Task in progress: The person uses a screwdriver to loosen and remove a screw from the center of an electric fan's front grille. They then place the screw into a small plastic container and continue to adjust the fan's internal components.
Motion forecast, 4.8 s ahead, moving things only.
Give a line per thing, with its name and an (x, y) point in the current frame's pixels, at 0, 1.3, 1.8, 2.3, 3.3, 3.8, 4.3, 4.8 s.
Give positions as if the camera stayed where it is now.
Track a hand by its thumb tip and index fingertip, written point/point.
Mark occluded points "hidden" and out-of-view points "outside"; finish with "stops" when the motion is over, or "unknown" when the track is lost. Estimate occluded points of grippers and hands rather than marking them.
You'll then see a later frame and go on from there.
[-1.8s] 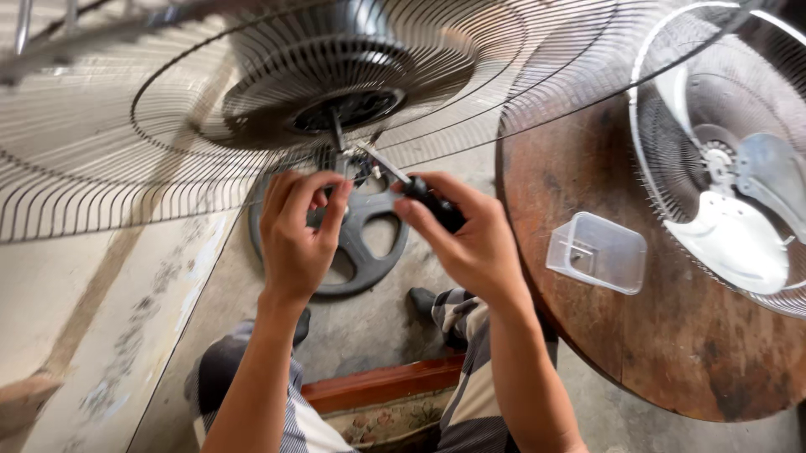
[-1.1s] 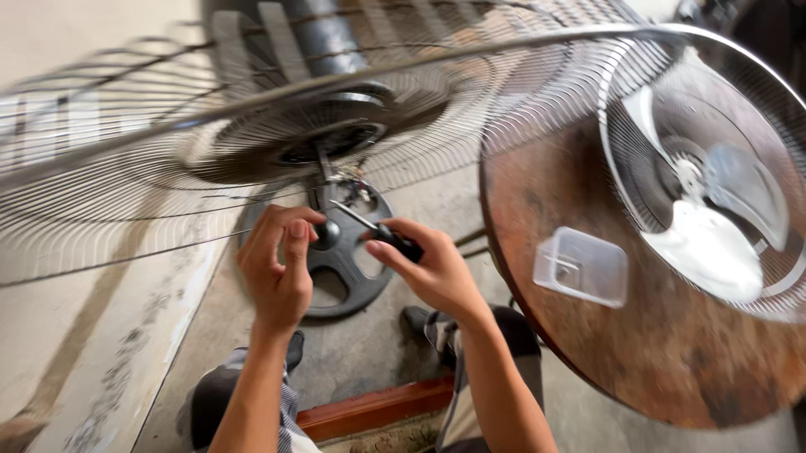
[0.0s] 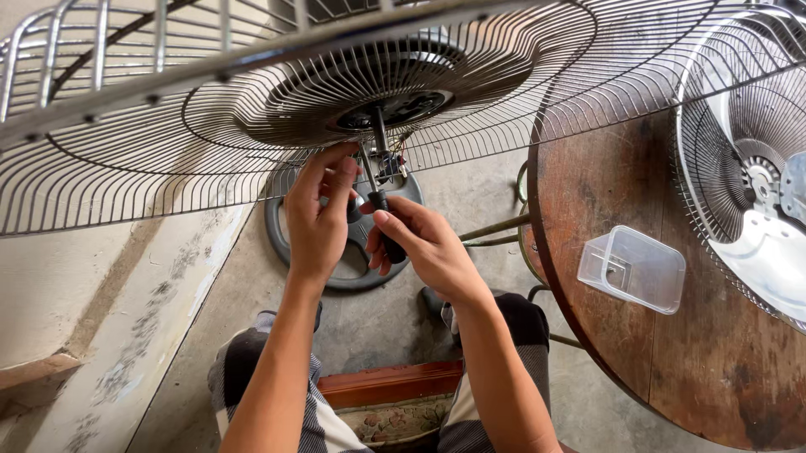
left hand: (351, 166)/(354, 151) (383, 190)/(373, 177) (377, 189)/(377, 175) (361, 165)/(360, 153) (388, 194)/(377, 178) (381, 188)/(375, 174) (384, 195)/(380, 184) (380, 191)/(382, 183)
right hand: (380, 212)/(360, 212) (380, 208)/(358, 206) (379, 211)/(364, 211) (380, 207)/(362, 204) (379, 209)/(366, 202) (388, 227)/(369, 219) (389, 232)/(371, 218) (393, 233)/(373, 222)

